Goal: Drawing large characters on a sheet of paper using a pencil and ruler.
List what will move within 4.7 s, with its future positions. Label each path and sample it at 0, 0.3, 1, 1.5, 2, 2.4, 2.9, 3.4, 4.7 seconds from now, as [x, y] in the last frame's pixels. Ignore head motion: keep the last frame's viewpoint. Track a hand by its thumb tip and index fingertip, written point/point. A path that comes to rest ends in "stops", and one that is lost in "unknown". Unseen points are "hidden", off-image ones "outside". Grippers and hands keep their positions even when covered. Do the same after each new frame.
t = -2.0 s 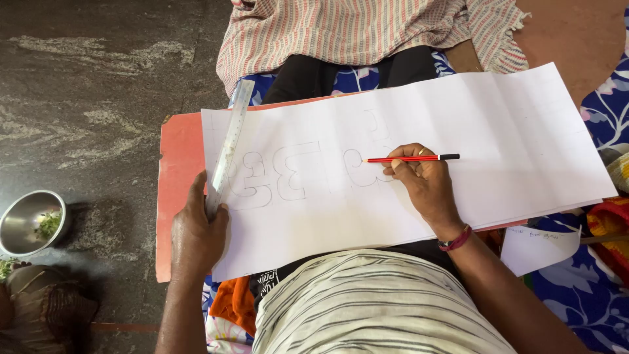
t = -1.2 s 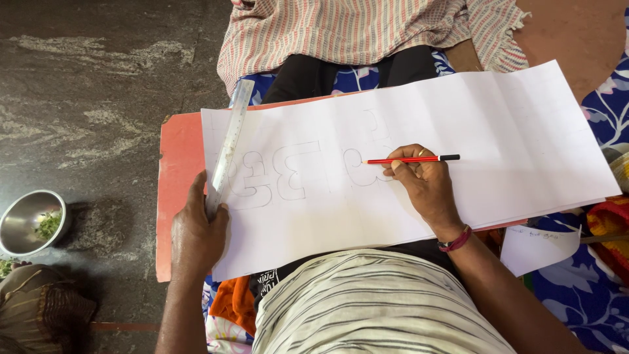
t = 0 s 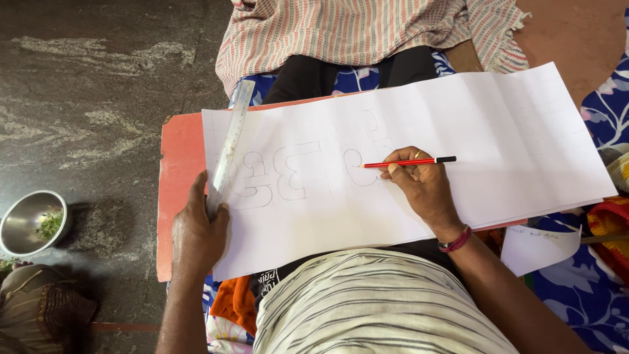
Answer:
red and black pencil: [408, 162] [405, 163] [404, 158] [414, 154] [411, 155] [412, 157] [412, 159] [406, 162] [418, 155]
long metal ruler: [230, 148] [229, 148] [229, 148] [229, 148] [229, 148] [229, 149] [230, 149] [230, 149] [223, 128]
left hand: [223, 208]/[200, 175] [222, 208]/[199, 174] [223, 208]/[200, 175] [223, 208]/[199, 173] [224, 208]/[200, 174] [223, 209]/[199, 175] [224, 208]/[200, 174] [223, 209]/[200, 175] [214, 190]/[200, 151]
right hand: [390, 167]/[387, 164] [388, 167]/[384, 165] [388, 162]/[383, 160] [398, 156]/[392, 154] [395, 159]/[391, 155] [396, 160]/[390, 157] [396, 162]/[391, 160] [389, 166]/[386, 164] [403, 157]/[398, 151]

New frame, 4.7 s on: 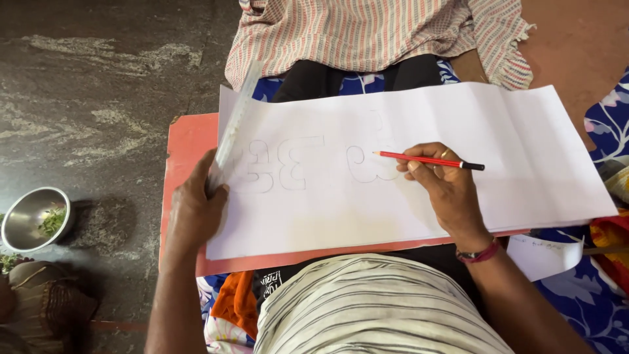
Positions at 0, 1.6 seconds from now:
long metal ruler: [234, 129] [192, 144]
large white paper sheet: [403, 167] [389, 178]
red board: [344, 185] [369, 186]
left hand: [224, 189]/[211, 150] [196, 202]/[178, 186]

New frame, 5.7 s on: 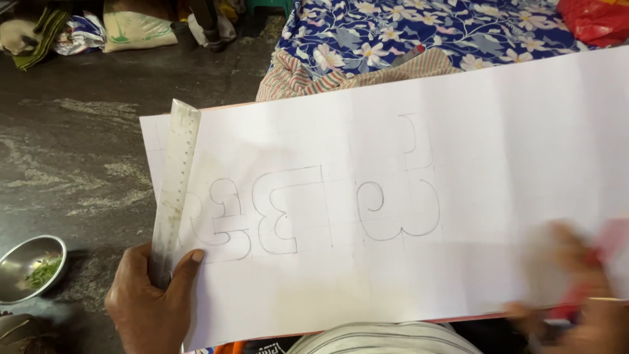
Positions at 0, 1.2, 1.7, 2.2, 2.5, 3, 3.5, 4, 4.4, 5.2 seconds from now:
red and black pencil: hidden [507, 276] [501, 272] [499, 274] [502, 276] [493, 260] [450, 186] [445, 183] [447, 180] [446, 187]
long metal ruler: [173, 192] [157, 152] [128, 183] [293, 198] stops
large white paper sheet: [423, 202] [438, 188] [442, 178] [445, 185] [444, 187] [436, 190] [425, 192] stops
red board: [393, 211] [398, 225] stops
left hand: [197, 253]/[161, 256] [183, 226]/[150, 221] [164, 257]/[123, 233] [316, 298]/[299, 244] [321, 297]/[297, 246] stops

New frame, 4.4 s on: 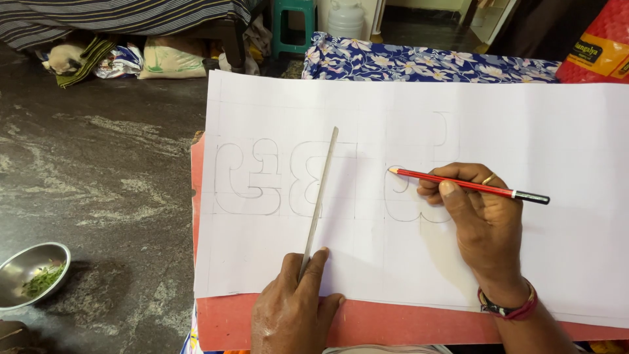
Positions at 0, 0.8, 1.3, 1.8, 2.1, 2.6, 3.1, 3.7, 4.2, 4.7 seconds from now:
red and black pencil: [468, 185] [466, 193] [466, 200] [476, 202] [472, 206] [478, 211] [491, 215] [529, 282] [516, 285] [523, 285]
large white paper sheet: [449, 195] [449, 195] [449, 195] [449, 195] [449, 195] [449, 195] [449, 195] [464, 190] stops
right hand: [447, 185]/[438, 176] [443, 196]/[433, 187] [445, 204]/[435, 195] [452, 208]/[441, 200] [450, 210]/[439, 201] [455, 215]/[443, 207] [466, 220]/[455, 210] [490, 292]/[502, 261] [489, 308]/[492, 271] [492, 306]/[499, 266]

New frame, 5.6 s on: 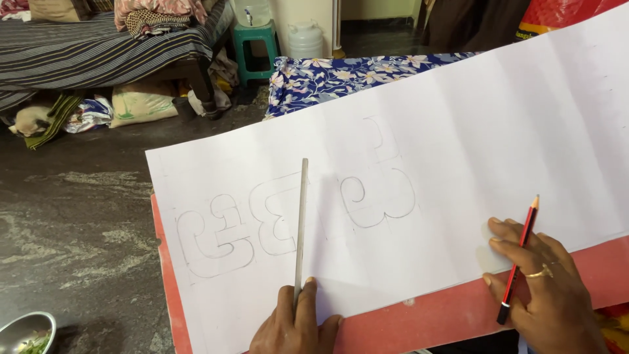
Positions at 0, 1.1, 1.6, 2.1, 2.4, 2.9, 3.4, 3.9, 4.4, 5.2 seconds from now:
red and black pencil: [519, 259] [433, 219] [431, 220] [430, 218] [434, 221] [433, 222] [438, 223] [436, 219] [437, 224] [450, 223]
right hand: [483, 277]/[495, 242] [411, 218]/[404, 204] [409, 219]/[401, 207] [408, 217]/[400, 205] [411, 220]/[403, 208] [410, 220]/[402, 208] [416, 222]/[407, 211] [414, 219]/[406, 207] [415, 223]/[405, 212] [427, 223]/[418, 211]

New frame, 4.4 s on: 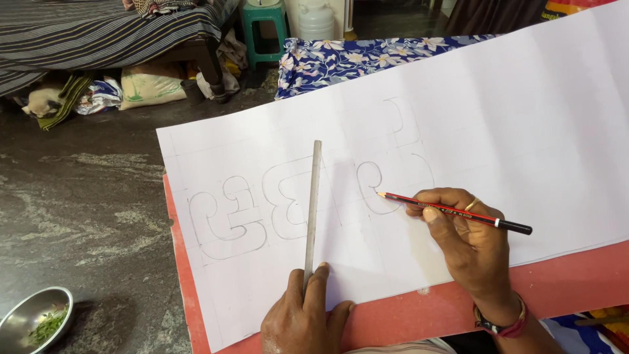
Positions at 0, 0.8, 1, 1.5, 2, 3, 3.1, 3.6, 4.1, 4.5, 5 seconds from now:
red and black pencil: [454, 211] [467, 211] [472, 208] [472, 198] [471, 199] [473, 206] [474, 204] [473, 205] [471, 213] [461, 215] [451, 204]
right hand: [430, 210]/[420, 199] [443, 211]/[434, 198] [448, 206]/[439, 194] [449, 194]/[440, 183] [446, 196]/[439, 184] [449, 200]/[441, 188] [449, 199]/[440, 187] [448, 201]/[440, 188] [446, 210]/[439, 196] [437, 213]/[428, 200] [431, 202]/[423, 189]

